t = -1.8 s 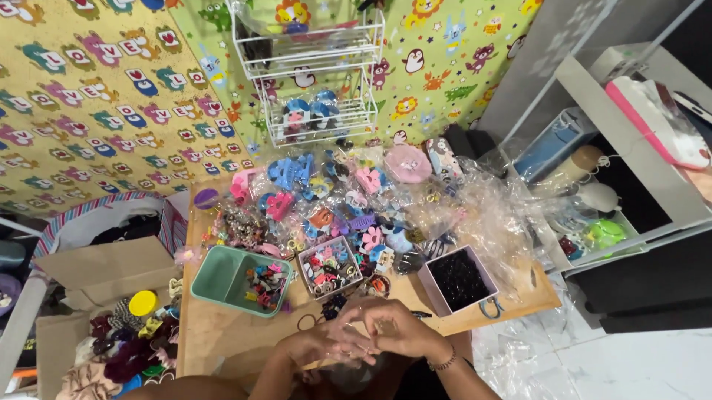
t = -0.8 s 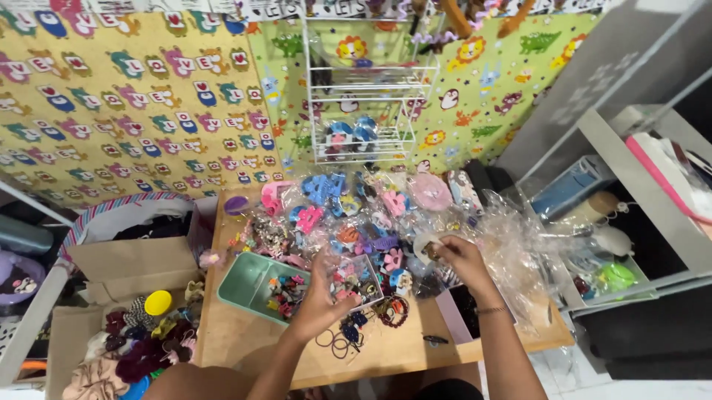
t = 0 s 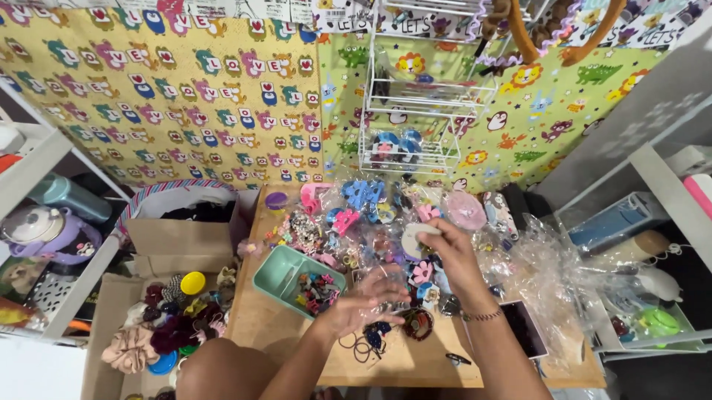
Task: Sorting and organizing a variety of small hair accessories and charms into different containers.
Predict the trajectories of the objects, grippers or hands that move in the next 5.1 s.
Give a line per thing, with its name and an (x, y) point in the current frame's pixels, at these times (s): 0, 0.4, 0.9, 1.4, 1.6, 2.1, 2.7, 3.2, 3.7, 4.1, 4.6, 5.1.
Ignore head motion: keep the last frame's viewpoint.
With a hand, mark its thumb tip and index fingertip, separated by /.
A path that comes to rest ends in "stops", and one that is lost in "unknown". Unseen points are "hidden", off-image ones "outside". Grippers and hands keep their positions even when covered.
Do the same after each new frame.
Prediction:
clear plastic bag: (378, 289) (372, 291) (367, 289) (371, 297) (372, 301) (374, 284) (375, 273) (395, 298) (399, 316) (400, 314) stops
olive hair clip on round card: (419, 240) (387, 245) (391, 255) (383, 273) (384, 293) (374, 292) (378, 282) (398, 308) (401, 327) stops
black hair clip on round card: hidden hidden hidden hidden hidden hidden hidden (436, 249) (409, 284) (422, 301) (409, 306) (407, 304)
left hand: (377, 306)/(401, 266) (368, 306)/(398, 270) (350, 287)/(381, 261) (366, 292)/(392, 274) (368, 290)/(395, 268) (357, 278)/(382, 261) (355, 258)/(378, 253) (379, 272)/(411, 274) (389, 285)/(420, 296) (365, 260)/(411, 281) (386, 288)/(401, 293) (392, 288)/(400, 293)
right hand: (421, 236)/(416, 233) (393, 240)/(391, 233) (402, 256)/(402, 247) (404, 262)/(396, 265) (398, 275)/(392, 278) (446, 241)/(429, 240) (455, 263)/(451, 261) (441, 249)/(436, 247) (416, 281)/(416, 282) (430, 294)/(426, 291) (422, 308)/(420, 297) (424, 308)/(425, 302)

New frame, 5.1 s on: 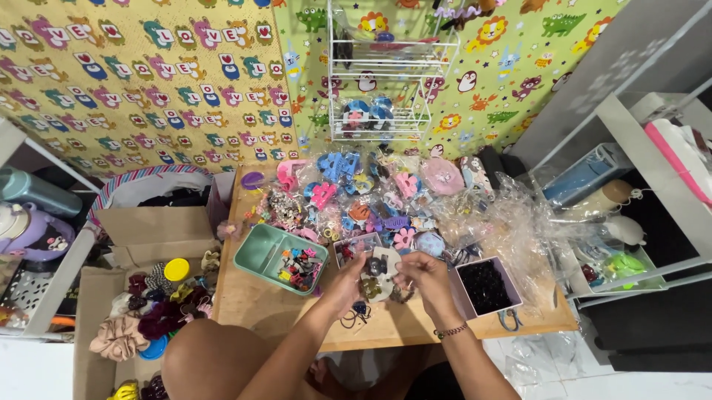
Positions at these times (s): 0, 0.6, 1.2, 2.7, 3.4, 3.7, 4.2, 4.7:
clear plastic bag: (380, 276) (370, 266) (382, 271) (383, 264) (388, 279) (373, 279) (346, 223) (356, 172)
olive hair clip on round card: (374, 287) (357, 280) (381, 284) (376, 279) (381, 282) (369, 286) (345, 230) (353, 180)
black hair clip on round card: (382, 263) (360, 256) (395, 275) (400, 278) (386, 282) (381, 284) (356, 223) (362, 165)
left hand: (365, 250)/(375, 254) (369, 256)/(365, 246) (347, 246)/(374, 246) (354, 254)/(359, 235) (371, 270)/(378, 265) (365, 262)/(369, 258) (321, 210)/(323, 215) (441, 218)/(440, 185)
right hand: (398, 266)/(399, 260) (440, 257)/(432, 246) (396, 247)/(401, 247) (412, 253)/(405, 234) (390, 288)/(390, 254) (397, 269)/(391, 274) (484, 249)/(479, 246) (501, 253)/(496, 253)

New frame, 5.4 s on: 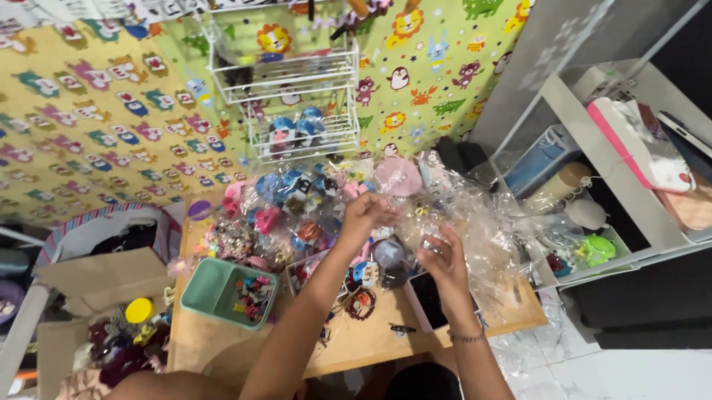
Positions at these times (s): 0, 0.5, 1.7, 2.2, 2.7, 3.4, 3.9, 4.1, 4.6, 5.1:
clear plastic bag: (409, 226) (355, 281) (295, 322) (307, 315) (292, 299) (293, 298) (293, 319) (295, 321) (297, 309) (305, 314)
beige hair clip on round card: hidden hidden hidden hidden hidden (306, 243) (299, 294) (297, 304) (298, 314) (305, 321)
left hand: (385, 203)/(386, 205) (336, 265)/(339, 265) (294, 322)/(301, 288) (307, 353)/(307, 299) (300, 321)/(300, 277) (289, 305)/(312, 272) (290, 319)/(303, 311) (288, 312)/(302, 299) (289, 288)/(309, 281) (295, 279)/(312, 290)
right hand: (418, 253)/(440, 227) (370, 278)/(372, 282) (306, 359)/(311, 359) (345, 308)/(336, 304) (361, 277)/(362, 277) (322, 248)/(315, 229) (299, 278)/(293, 283) (300, 285)/(288, 291) (356, 300)/(355, 292) (366, 257)/(363, 257)

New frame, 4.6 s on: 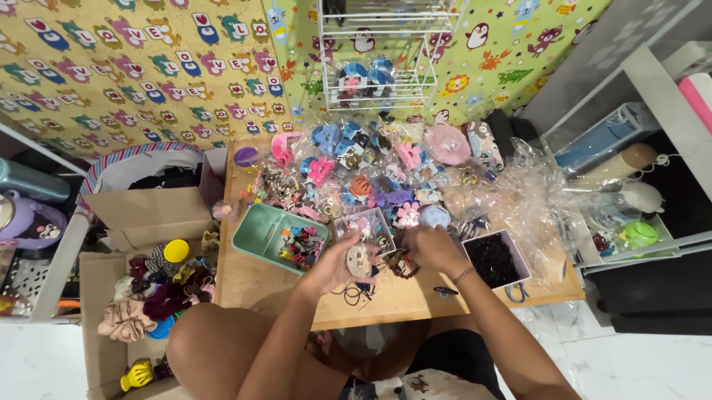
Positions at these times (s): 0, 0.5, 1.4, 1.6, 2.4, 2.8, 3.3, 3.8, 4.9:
clear plastic bag: (358, 256) (361, 263) (369, 264) (370, 267) (370, 269) (374, 269) (376, 263) (385, 264) (367, 263)
beige hair clip on round card: (359, 261) (361, 270) (365, 276) (366, 280) (365, 272) (366, 272) (368, 267) (386, 255) (362, 263)
olive hair clip on round card: hidden (419, 218) (378, 237) (372, 258) (368, 271) (373, 271) (374, 265) (383, 277) (366, 272)
left hand: (357, 234)/(367, 232) (358, 228)/(364, 243) (354, 225)/(385, 252) (356, 224)/(386, 255) (369, 242)/(391, 259) (370, 249)/(390, 252) (370, 248)/(393, 249) (367, 247)/(394, 246) (349, 227)/(381, 239)
right hand: (409, 256)/(407, 248) (428, 214)/(425, 213) (386, 231)/(379, 232) (382, 240)/(371, 245) (381, 258)/(377, 259) (387, 251)/(379, 254) (390, 243)/(392, 243) (400, 240)/(396, 243) (380, 257)/(372, 255)

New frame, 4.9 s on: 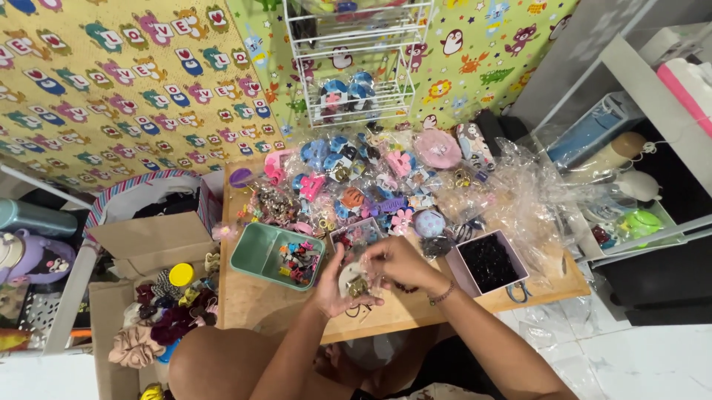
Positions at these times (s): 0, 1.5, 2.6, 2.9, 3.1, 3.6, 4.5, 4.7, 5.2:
clear plastic bag: (358, 278) (386, 287) (374, 283) (374, 280) (372, 281) (370, 278) (372, 283) (362, 278) (382, 275)
beige hair clip on round card: (353, 278) (383, 277) (374, 279) (377, 275) (374, 271) (364, 265) (366, 273) (350, 268) (372, 285)
olive hair clip on round card: (357, 287) (382, 302) (365, 296) (369, 295) (369, 295) (366, 291) (369, 297) (361, 287) (396, 287)
left hand: (338, 243)/(373, 252) (383, 283)/(376, 263) (356, 257)/(360, 256) (345, 250)/(364, 252) (346, 253)/(365, 253) (357, 256)/(359, 256) (361, 258)/(362, 259) (341, 252)/(341, 256) (366, 260)/(367, 255)
right hand: (369, 271)/(361, 270) (401, 284)/(396, 281) (388, 281)/(386, 281) (391, 266)/(389, 270) (388, 268)/(386, 271) (388, 277)/(386, 271) (389, 290)/(380, 281) (414, 244)/(382, 266) (394, 259)/(397, 260)

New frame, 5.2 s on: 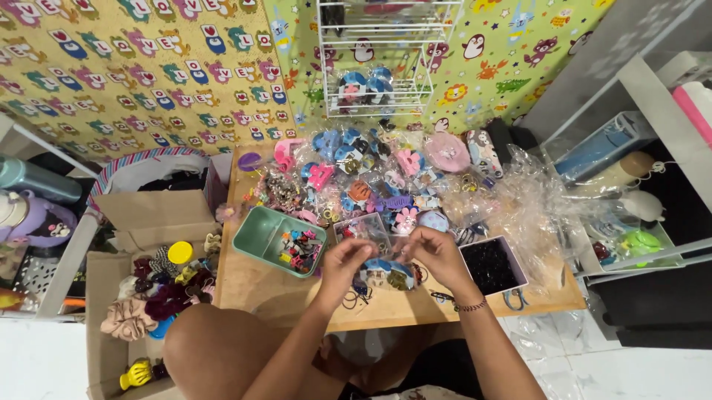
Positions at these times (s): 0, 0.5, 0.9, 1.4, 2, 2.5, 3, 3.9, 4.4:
beige hair clip on round card: (376, 273) hidden hidden hidden hidden hidden hidden (369, 280) (361, 271)
olive hair clip on round card: (399, 277) hidden hidden hidden hidden hidden hidden (392, 282) (383, 271)
left hand: (372, 248)/(373, 243) (372, 249)/(363, 222) (379, 263)/(387, 243) (378, 268)/(373, 274) (376, 257)/(377, 258) (384, 268)/(383, 267) (383, 262)/(381, 263) (359, 247)/(363, 247) (347, 239)/(351, 242)
right hand: (400, 249)/(404, 251) (397, 261)/(397, 255) (396, 257)/(393, 260) (393, 256)/(387, 257) (391, 258)/(387, 260) (390, 260)/(386, 262) (384, 264)/(386, 267) (397, 257)/(399, 252) (408, 246)/(417, 229)

